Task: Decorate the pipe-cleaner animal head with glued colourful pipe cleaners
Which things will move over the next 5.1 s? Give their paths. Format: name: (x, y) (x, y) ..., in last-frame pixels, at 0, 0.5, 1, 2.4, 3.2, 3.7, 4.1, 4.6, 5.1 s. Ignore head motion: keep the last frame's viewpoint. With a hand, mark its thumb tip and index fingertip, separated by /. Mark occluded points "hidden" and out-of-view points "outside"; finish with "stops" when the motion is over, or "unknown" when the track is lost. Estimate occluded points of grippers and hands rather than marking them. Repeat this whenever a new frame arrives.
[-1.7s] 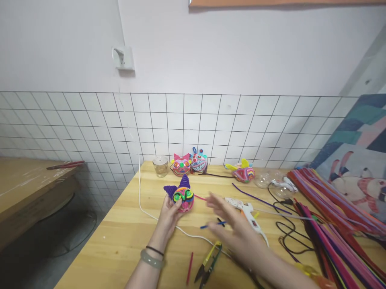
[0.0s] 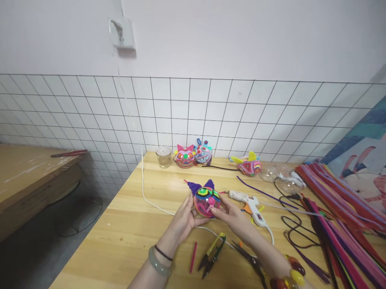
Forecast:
pipe-cleaner animal head with purple ears: (206, 200) (203, 202) (205, 202) (193, 194) (207, 200) (198, 196) (198, 195) (202, 197) (194, 191)
left hand: (194, 195)/(203, 193) (199, 199)/(198, 194) (199, 199)/(199, 195) (189, 195)/(188, 188) (202, 207)/(200, 194) (189, 197)/(193, 190) (189, 198)/(191, 188) (196, 207)/(193, 189) (187, 200)/(184, 184)
right hand: (211, 207)/(206, 191) (208, 211)/(202, 195) (210, 213)/(204, 193) (256, 264)/(242, 238) (212, 212)/(209, 190) (225, 214)/(224, 189) (219, 234)/(211, 204) (221, 236)/(210, 208) (229, 222)/(219, 206)

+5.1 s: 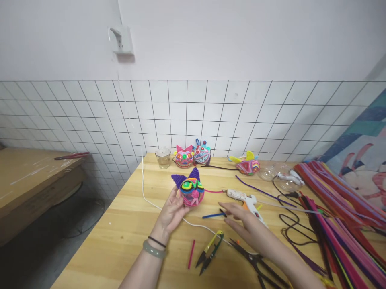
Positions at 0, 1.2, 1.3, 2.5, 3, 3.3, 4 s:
pipe-cleaner animal head with purple ears: (191, 190) (167, 181) (167, 181) (187, 191) (190, 194) stops
long pink pipe cleaner: (212, 192) (203, 188) (196, 184) (190, 207) (203, 220) (205, 221) (197, 201)
left hand: (185, 199)/(182, 183) (158, 185)/(161, 179) (158, 186)/(161, 179) (174, 188)/(181, 181) (181, 191)/(184, 183) (185, 193)/(185, 184) (186, 192)/(186, 184)
right hand: (226, 220)/(216, 205) (214, 201)/(213, 207) (205, 196)/(204, 196) (199, 211)/(187, 204) (197, 207)/(188, 204) (196, 203)/(190, 201) (199, 201)/(194, 200)

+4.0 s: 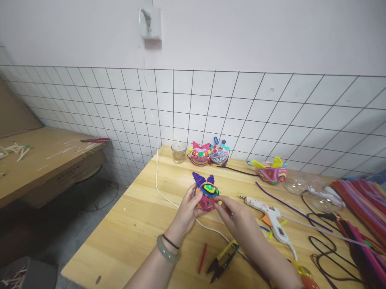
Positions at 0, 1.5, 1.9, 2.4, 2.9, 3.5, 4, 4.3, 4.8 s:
pipe-cleaner animal head with purple ears: (206, 194) (208, 194) (209, 196) (210, 196) (210, 196) (211, 197) (210, 198) (211, 199) (213, 203)
long pink pipe cleaner: (223, 207) (227, 204) (229, 204) (231, 207) (221, 210) (222, 215) (227, 215) (229, 212) (233, 214)
left hand: (203, 192)/(203, 183) (201, 191)/(203, 185) (203, 192)/(204, 185) (205, 193)/(204, 185) (202, 191)/(204, 186) (205, 194)/(205, 187) (203, 192)/(204, 186) (204, 192)/(204, 187) (207, 195)/(208, 190)
right hand: (217, 204)/(211, 202) (221, 203)/(218, 204) (223, 198)/(224, 197) (227, 204)/(227, 203) (218, 208)/(212, 209) (216, 209)/(209, 209) (221, 212)/(216, 215) (225, 212)/(219, 215) (224, 211)/(223, 217)

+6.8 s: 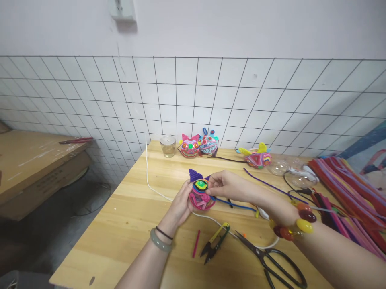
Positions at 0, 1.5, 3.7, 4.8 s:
pipe-cleaner animal head with purple ears: (201, 193) (194, 187) (196, 183) (196, 184)
long pink pipe cleaner: (214, 185) (213, 177) (228, 186) (228, 186)
white hot glue gun: (263, 213) hidden (241, 210) hidden
left hand: (195, 183)/(199, 180) (183, 178)/(196, 179) (201, 191)/(190, 174) (203, 193)/(191, 174)
right hand: (206, 193)/(210, 194) (216, 176)/(217, 180) (241, 235)/(235, 214) unknown

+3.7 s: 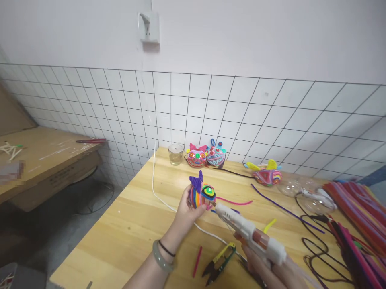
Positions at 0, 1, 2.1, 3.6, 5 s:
white hot glue gun: (249, 230) hidden (238, 224) (242, 223) (239, 221)

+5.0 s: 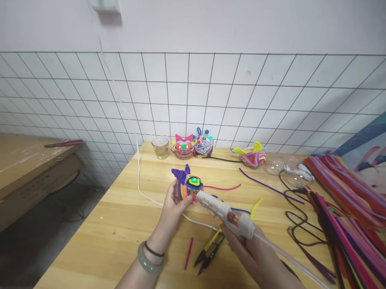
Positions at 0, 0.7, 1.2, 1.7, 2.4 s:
pipe-cleaner animal head with purple ears: (188, 187) (189, 187) (188, 186) (188, 186) (174, 181)
white hot glue gun: (224, 212) (227, 213) (229, 211) (230, 212) (250, 176)
left hand: (191, 194)/(181, 179) (190, 193)/(182, 180) (189, 193)/(182, 180) (189, 193)/(181, 180) (176, 183)/(170, 178)
right hand: (225, 225)/(229, 234) (227, 227)/(230, 235) (228, 227)/(229, 231) (229, 228)/(228, 231) (244, 176)/(246, 184)

